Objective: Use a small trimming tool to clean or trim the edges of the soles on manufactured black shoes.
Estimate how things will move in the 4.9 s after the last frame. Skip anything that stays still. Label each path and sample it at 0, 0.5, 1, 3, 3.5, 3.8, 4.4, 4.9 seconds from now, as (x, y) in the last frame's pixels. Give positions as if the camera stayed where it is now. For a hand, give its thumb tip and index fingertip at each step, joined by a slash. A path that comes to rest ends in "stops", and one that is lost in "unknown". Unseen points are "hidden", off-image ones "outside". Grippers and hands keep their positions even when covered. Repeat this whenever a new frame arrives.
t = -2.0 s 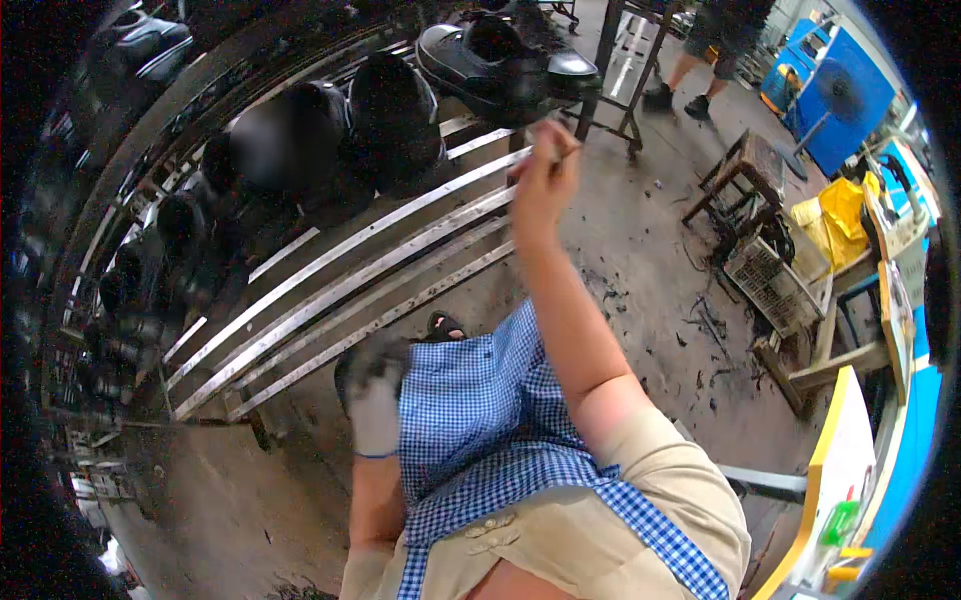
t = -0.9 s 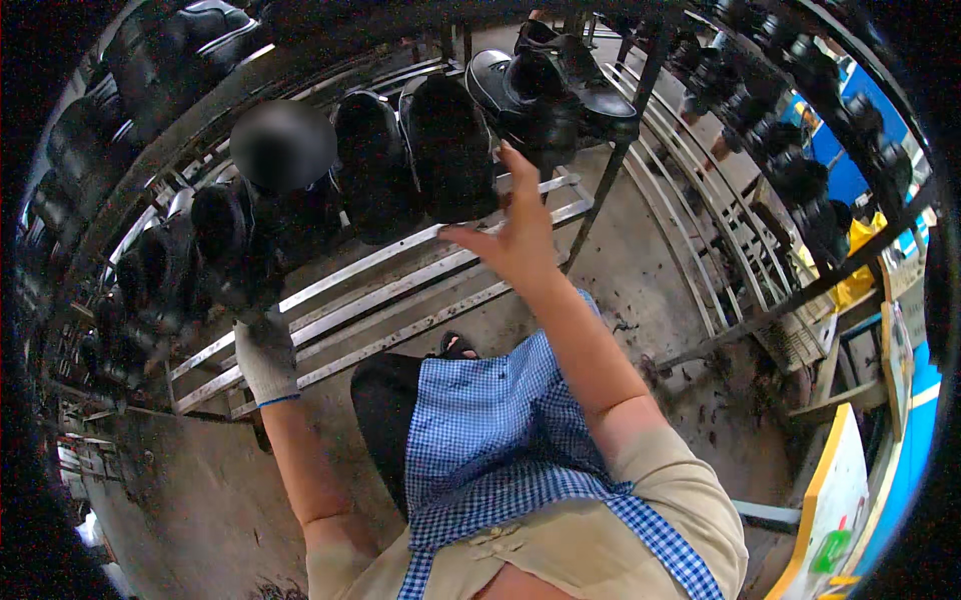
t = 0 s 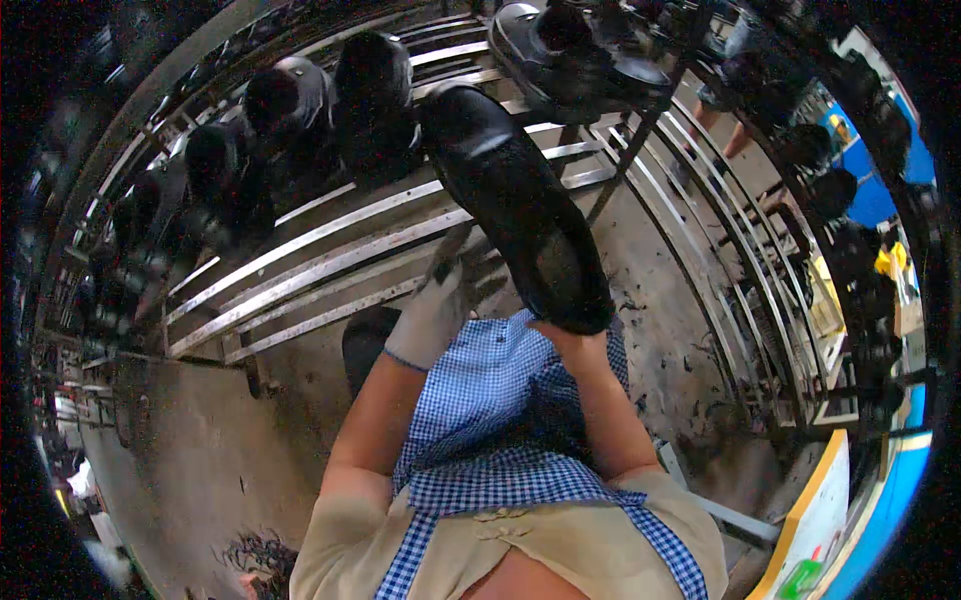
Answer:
small trimming knife: (578, 339) (573, 349) (573, 343) (573, 345) (533, 391) (548, 378) (585, 340) (564, 382)
black leather shoe: (518, 210) (498, 327) (492, 371) (491, 389) (486, 397) (487, 402) (496, 396) (461, 330)
left hand: (456, 265)/(466, 233) (497, 294)/(483, 251) (511, 339)/(506, 290) (512, 364)/(518, 323) (522, 384)/(533, 347) (520, 379)/(526, 346) (519, 373)/(527, 334) (357, 267)/(391, 245)
right hand: (534, 323)/(563, 271) (559, 356)/(558, 328) (565, 333)/(552, 296) (562, 359)/(561, 337) (564, 378)/(562, 358) (557, 374)/(560, 353) (569, 361)/(573, 350) (539, 404)/(551, 341)

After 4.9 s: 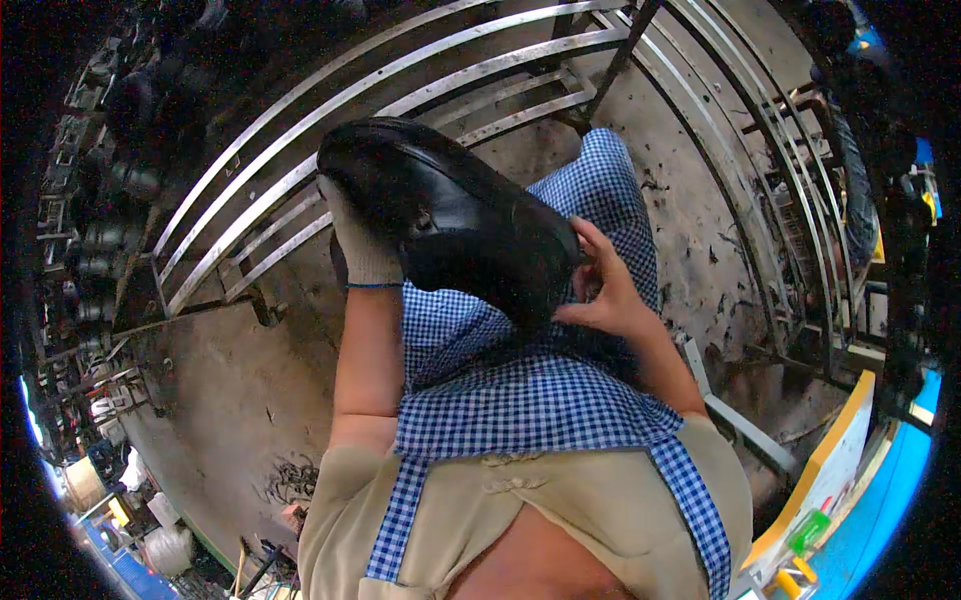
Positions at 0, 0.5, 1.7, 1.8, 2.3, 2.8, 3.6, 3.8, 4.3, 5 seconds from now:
small trimming knife: (583, 277) hidden (689, 212) hidden hidden hidden hidden hidden (537, 228) (520, 326)
black leather shoe: (451, 222) (464, 233) (544, 193) (568, 177) outside outside outside outside outside hidden
black leather shoe: outside outside outside outside outside (402, 51) (478, 199) (483, 204) (462, 276) (461, 326)
left hand: (319, 167)/(362, 134) (328, 213)/(349, 173) (397, 215)/(397, 179) (407, 212)/(387, 162) (289, 19)/outside (484, 215)/(510, 157) (410, 197)/(359, 135) (408, 202)/(362, 148) (464, 240)/(460, 171) (505, 297)/(522, 234)
right hand: (554, 303)/(566, 227) (566, 300)/(571, 221) (650, 223)/(649, 199) (645, 240)/(673, 193) (472, 17)/outside (492, 132)/(448, 147) (541, 226)/(504, 202) (546, 229)/(505, 218) (526, 230)/(506, 207) (554, 282)/(550, 263)

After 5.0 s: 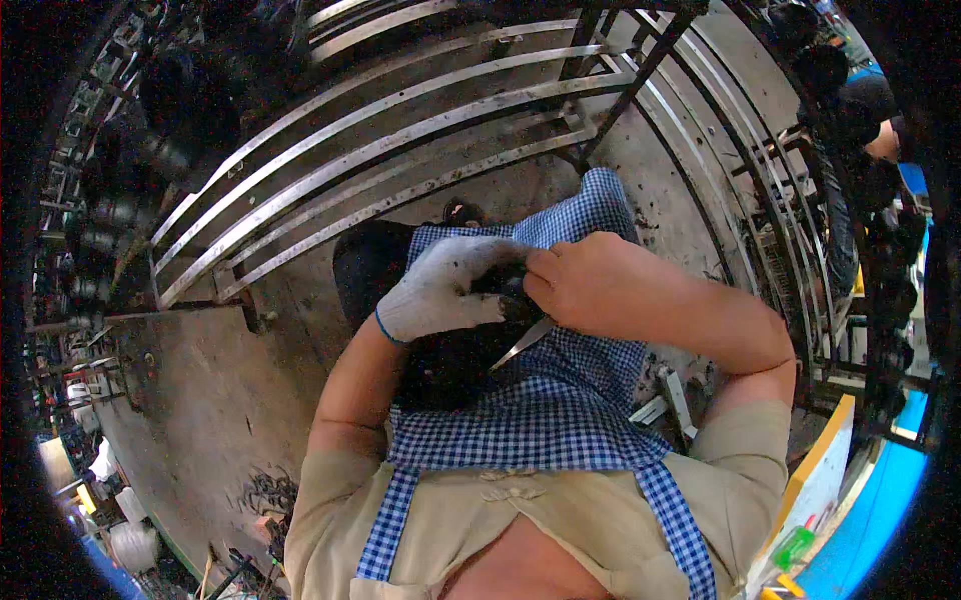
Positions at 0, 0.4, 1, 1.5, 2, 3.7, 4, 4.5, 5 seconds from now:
small trimming knife: (524, 342) (578, 273) (607, 242) (629, 218) (551, 245) hidden hidden (569, 332) (519, 242)
black leather shoe: (463, 342) (474, 328) (460, 255) (511, 229) (481, 241) (479, 234) (468, 241) (468, 230) (457, 75)
left hand: (513, 314)/(531, 256) (504, 304)/(518, 245) (335, 193)/(368, 170) (416, 256)/(435, 243) (446, 257)/(452, 218) (490, 341)/(488, 326) (368, 235)/(340, 201) (360, 178)/(353, 148) (273, 81)/(213, 22)
right hand: (557, 302)/(555, 285) (561, 304)/(562, 271) (551, 335)/(566, 245) (563, 261)/(595, 181) (505, 283)/(527, 193) (557, 279)/(540, 246) (597, 270)/(545, 256) (579, 252)/(517, 268) (582, 157)/(491, 151)

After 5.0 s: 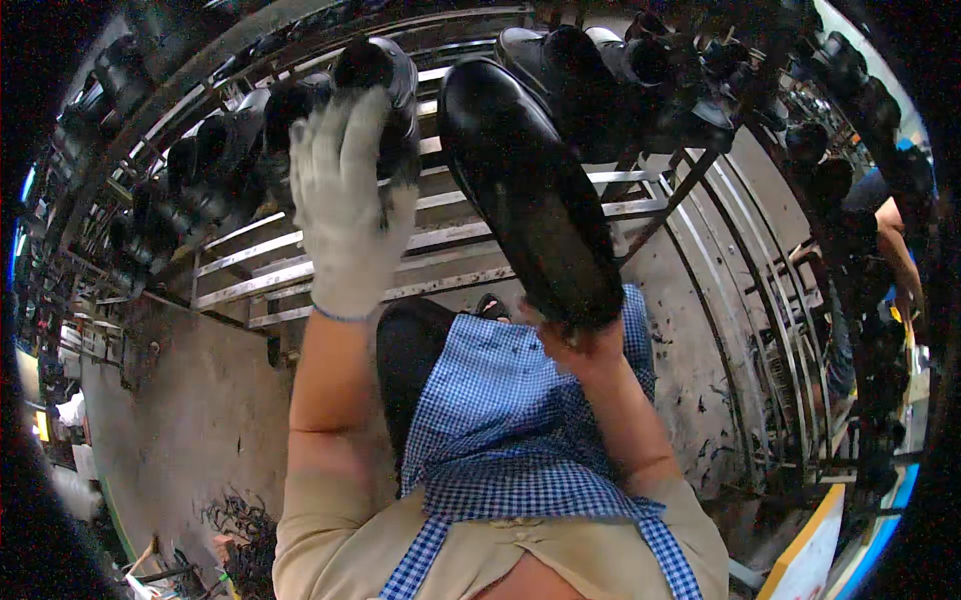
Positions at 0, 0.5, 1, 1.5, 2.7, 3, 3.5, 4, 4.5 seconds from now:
small trimming knife: (555, 342) (518, 244) (553, 295) (578, 333) (556, 401) (551, 422) (586, 378) (574, 383) (603, 349)
black leather shoe: (533, 195) (501, 120) stops
black leather shoe: (377, 97) (393, 126) (480, 279) (476, 342) (494, 400) (493, 413) (501, 408) (448, 348) (505, 317)
left hand: (405, 164)/(380, 96) (425, 202)/(432, 139) (449, 312)/(417, 267) (480, 324)/(452, 269) (516, 390)/(528, 346) (522, 399)/(541, 353) (522, 398)/(537, 350) (414, 287)/(421, 260) (430, 320)/(453, 311)
right hand: (618, 279)/(548, 264) (537, 199)/(481, 201) (567, 320)/(516, 311) (547, 347)/(541, 345) (560, 388)/(557, 367) (573, 399)/(567, 379) (571, 398)/(571, 377) (547, 400)/(554, 380) (541, 375)/(580, 286)

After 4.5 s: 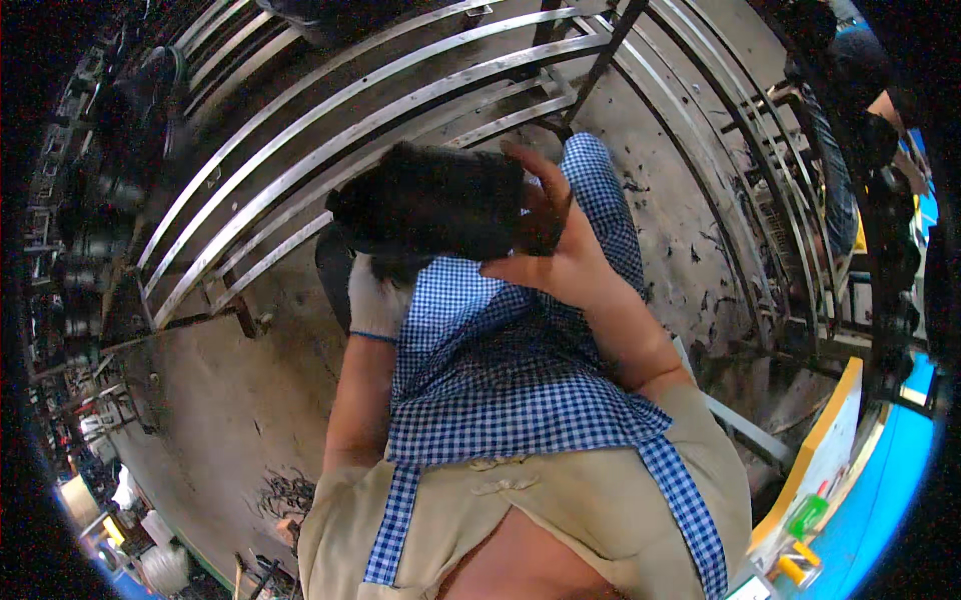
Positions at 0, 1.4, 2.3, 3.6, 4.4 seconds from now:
small trimming knife: (562, 222) (515, 253) hidden (504, 231) (541, 166)
black leather shoe: (435, 207) (428, 221) (390, 200) (227, 74) (227, 74)
black leather shoe: (138, 123) (138, 123) (138, 123) (407, 264) (403, 260)
left hand: (362, 235)/(386, 215) (440, 256)/(440, 217) (424, 388)/(429, 353) (392, 309)/(383, 260) (415, 289)/(406, 242)
right hand: (487, 275)/(513, 147) (478, 224)/(469, 203) (477, 201)/(441, 211) (448, 290)/(440, 189) (517, 165)/(501, 156)

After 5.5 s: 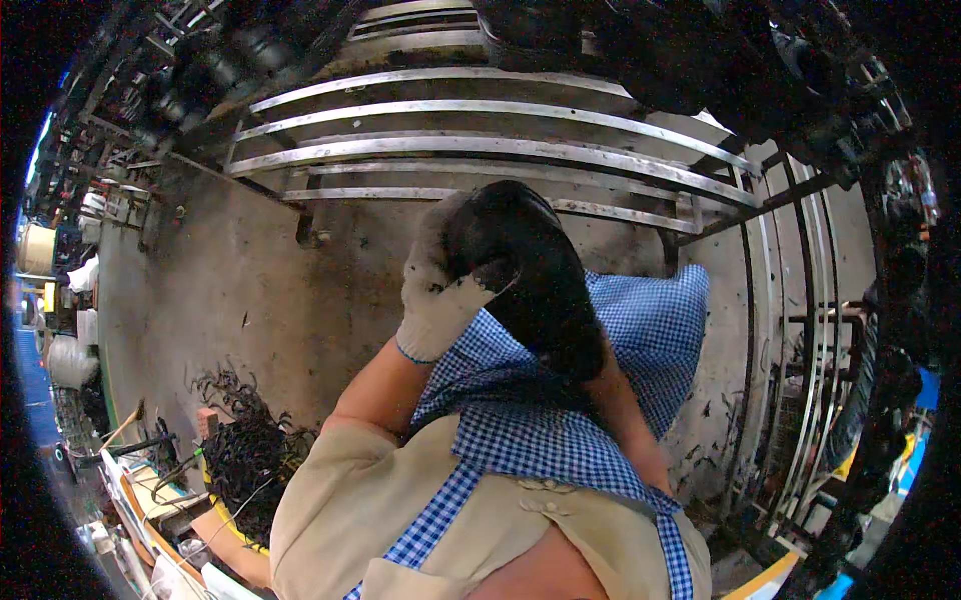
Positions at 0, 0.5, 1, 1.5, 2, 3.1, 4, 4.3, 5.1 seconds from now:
small trimming knife: hidden (629, 340) (580, 382) (657, 326) (564, 307) (444, 291) (502, 288) (590, 214) (551, 260)
black leather shoe: (529, 279) (535, 332) (525, 359) (543, 349) (477, 254) (398, 56) stops
black leather shoe: (282, 37) (282, 37) (282, 37) (282, 37) (282, 37) (308, 190) (437, 261) (447, 260) (431, 264)
left hand: (504, 267)/(463, 198) (554, 319)/(570, 245) (556, 350)/(596, 297) (554, 345)/(583, 287) (410, 164)/(407, 140) (290, 304)/(273, 269) (443, 303)/(447, 256) (440, 302)/(442, 242) (344, 254)/(305, 223)
right hand: (561, 331)/(551, 309) (610, 311)/(605, 284) (611, 358)/(616, 343) (636, 324)/(644, 309) (550, 336)/(517, 306) (412, 340)/(423, 212) (475, 256)/(471, 236) (534, 219)/(531, 197) (535, 279)/(511, 262)

